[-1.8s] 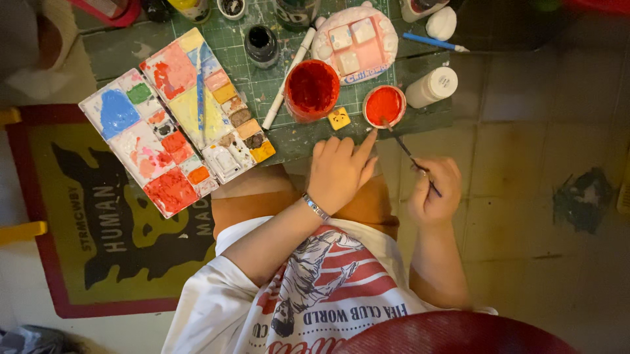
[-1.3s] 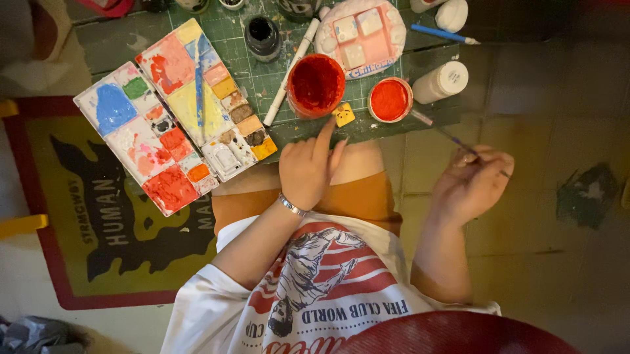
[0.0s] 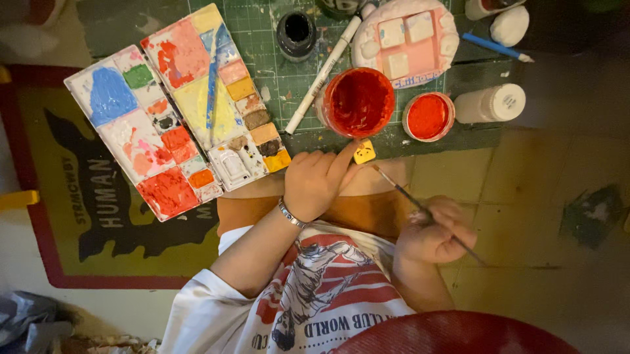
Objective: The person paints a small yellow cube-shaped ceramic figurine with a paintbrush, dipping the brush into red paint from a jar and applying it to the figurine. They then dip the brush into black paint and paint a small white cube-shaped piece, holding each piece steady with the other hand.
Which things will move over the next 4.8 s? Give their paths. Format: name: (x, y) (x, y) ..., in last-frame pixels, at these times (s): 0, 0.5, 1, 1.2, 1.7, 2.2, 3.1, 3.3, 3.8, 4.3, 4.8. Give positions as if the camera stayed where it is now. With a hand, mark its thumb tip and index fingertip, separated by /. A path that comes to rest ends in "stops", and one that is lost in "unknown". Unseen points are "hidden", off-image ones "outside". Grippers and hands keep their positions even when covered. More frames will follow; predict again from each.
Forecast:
right hand: (441, 235)/(443, 221) (430, 228)/(433, 213) (430, 231)/(430, 213) (429, 232)/(434, 217) (429, 230)/(434, 224) (425, 225)/(432, 218) (426, 229)/(432, 217) (429, 229)/(435, 218) stops

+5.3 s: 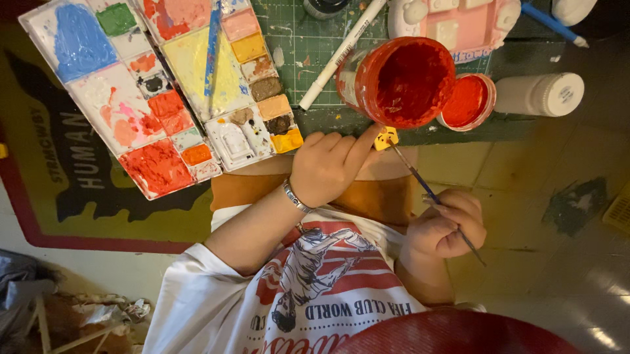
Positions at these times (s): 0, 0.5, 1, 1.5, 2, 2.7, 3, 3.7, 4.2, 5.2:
small yellow cube figurine with a painted face: (386, 138) (387, 139) (387, 138) (386, 138) (385, 139) (387, 139) (388, 139) (386, 138) (383, 141) (368, 111)
thin paintbrush with a dark blue handle: (437, 202) (436, 202) (436, 202) (439, 203) (436, 201) (439, 202) (444, 202) (445, 199) (499, 192) (496, 206)
left hand: (374, 150)/(377, 123) (375, 152)/(379, 123) (375, 150)/(378, 123) (374, 149)/(378, 122) (375, 152)/(377, 123) (375, 151)/(380, 123) (375, 152)/(380, 123) (372, 149)/(378, 121) (369, 155)/(386, 130) (359, 129)/(367, 106)
right hand: (446, 224)/(448, 209) (446, 223)/(445, 208) (446, 225)/(447, 208) (449, 228)/(450, 211) (446, 226)/(447, 208) (450, 228)/(453, 212) (457, 226)/(456, 212) (466, 226)/(464, 213) (535, 223)/(524, 215) (525, 231)/(519, 224)

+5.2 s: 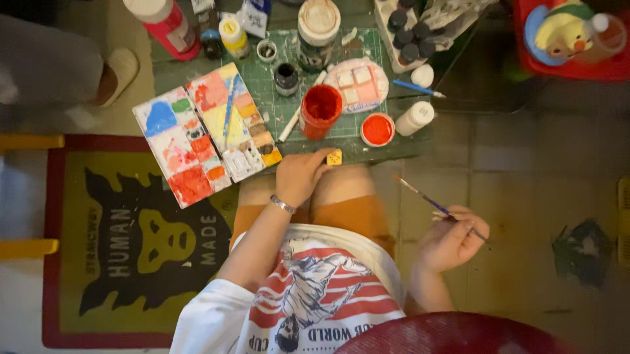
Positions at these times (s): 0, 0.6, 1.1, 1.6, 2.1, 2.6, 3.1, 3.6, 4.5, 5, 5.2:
small yellow cube figurine with a painted face: (334, 157) (332, 154) (333, 153) (335, 157) (329, 160) (344, 170) (346, 155) (348, 168) (353, 174) stops
thin paintbrush with a dark blue handle: (441, 208) (434, 201) (424, 212) (416, 198) (440, 207) (443, 204) (437, 189) (399, 211) (395, 212) stops
left hand: (331, 171)/(332, 154) (332, 165)/(330, 147) (332, 164)/(329, 147) (339, 168)/(328, 153) (315, 162)/(324, 169) (342, 182)/(338, 163) (346, 167)/(341, 145) (345, 181)/(337, 164) (345, 183)/(339, 175) stops
right hand: (468, 222)/(463, 219) (455, 211)/(454, 206) (437, 219)/(435, 216) (444, 208)/(440, 206) (474, 219)/(466, 217) (476, 220)/(469, 218) (466, 206)/(463, 204) (409, 222)/(410, 219) (405, 224)/(407, 221) stops

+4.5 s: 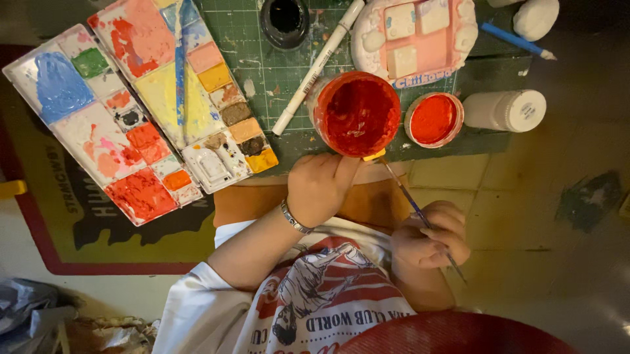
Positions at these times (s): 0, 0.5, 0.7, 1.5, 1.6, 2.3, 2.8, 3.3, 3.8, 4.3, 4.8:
thin paintbrush with a dark blue handle: (423, 218) (424, 213) (423, 214) (429, 210) (429, 211) (432, 213) (432, 213) (435, 214) stops
left hand: (361, 166)/(355, 155) (358, 163)/(356, 150) (360, 163)/(356, 152) (365, 165)/(359, 154) (364, 166)/(359, 155) (369, 168)/(361, 159) stops
right hand: (436, 243)/(437, 231) (435, 237)/(436, 225) (435, 236)/(436, 226) (443, 238)/(445, 222) (442, 238)/(444, 222) (446, 236)/(446, 223) (443, 239)/(446, 222) (449, 237)/(450, 224) (447, 238)/(447, 223) (449, 238)/(452, 223) (452, 239)/(454, 226)

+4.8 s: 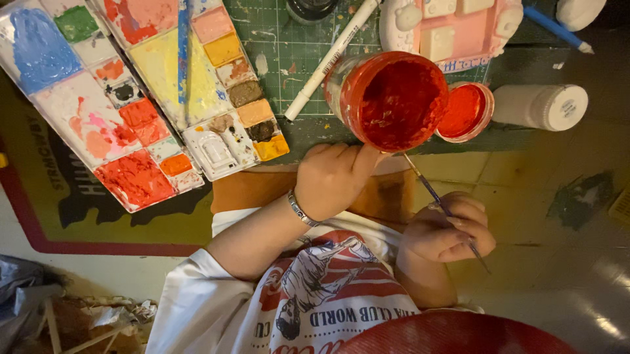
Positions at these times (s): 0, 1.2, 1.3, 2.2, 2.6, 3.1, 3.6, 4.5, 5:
small yellow cube figurine with a painted face: hidden (370, 214) (380, 231) (381, 84) (385, 138) (382, 150) (398, 95) (394, 125) (366, 129)
thin paintbrush with a dark blue handle: (447, 211) (512, 236) (507, 226) (508, 176) (506, 155) (519, 162) (514, 165) (517, 170) (518, 168)
left hand: (382, 158)/(374, 147) (361, 215)/(364, 186) (362, 225)/(366, 196) (374, 95)/(366, 59) (372, 141)/(377, 111) (370, 149)/(377, 128) (387, 100)/(394, 74) (375, 122)/(394, 99) (359, 134)/(377, 107)
right hand: (460, 237)/(462, 223) (543, 275)/(533, 264) (533, 262)/(524, 253) (557, 210)/(533, 191) (564, 184)/(535, 171) (574, 195)/(545, 181) (573, 198)/(543, 184) stops

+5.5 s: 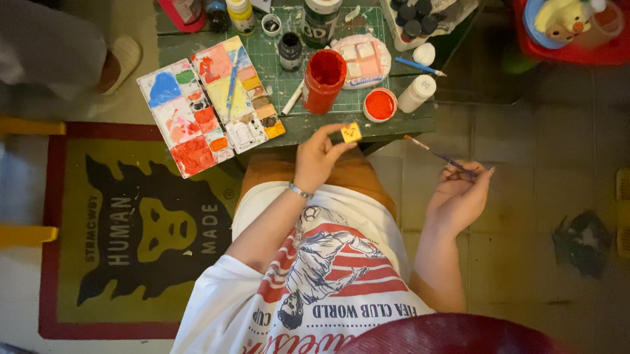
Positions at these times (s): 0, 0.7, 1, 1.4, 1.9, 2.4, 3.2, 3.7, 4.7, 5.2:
small yellow cube figurine with a painted face: (350, 133) (368, 134) (376, 94) (370, 85) (366, 83) (367, 82) (370, 73) stops
thin paintbrush with a dark blue handle: (449, 160) (461, 159) (457, 168) (460, 172) (450, 172) (450, 175) (429, 161) outside hidden hidden
left hand: (348, 145)/(343, 126) (359, 149)/(360, 126) (378, 107)/(369, 89) (368, 98)/(358, 82) (364, 97)/(354, 81) (366, 96)/(353, 78) (367, 168)/(371, 157) (316, 175)/(323, 169) (264, 163)/(273, 158) (262, 159)/(261, 148)
right hand: (492, 174)/(466, 170) (497, 170)/(486, 165) (492, 180)/(487, 173) (493, 184)/(483, 180) (481, 182)/(470, 179) (482, 184)/(468, 181) (449, 181)/(438, 172) outside outside outside

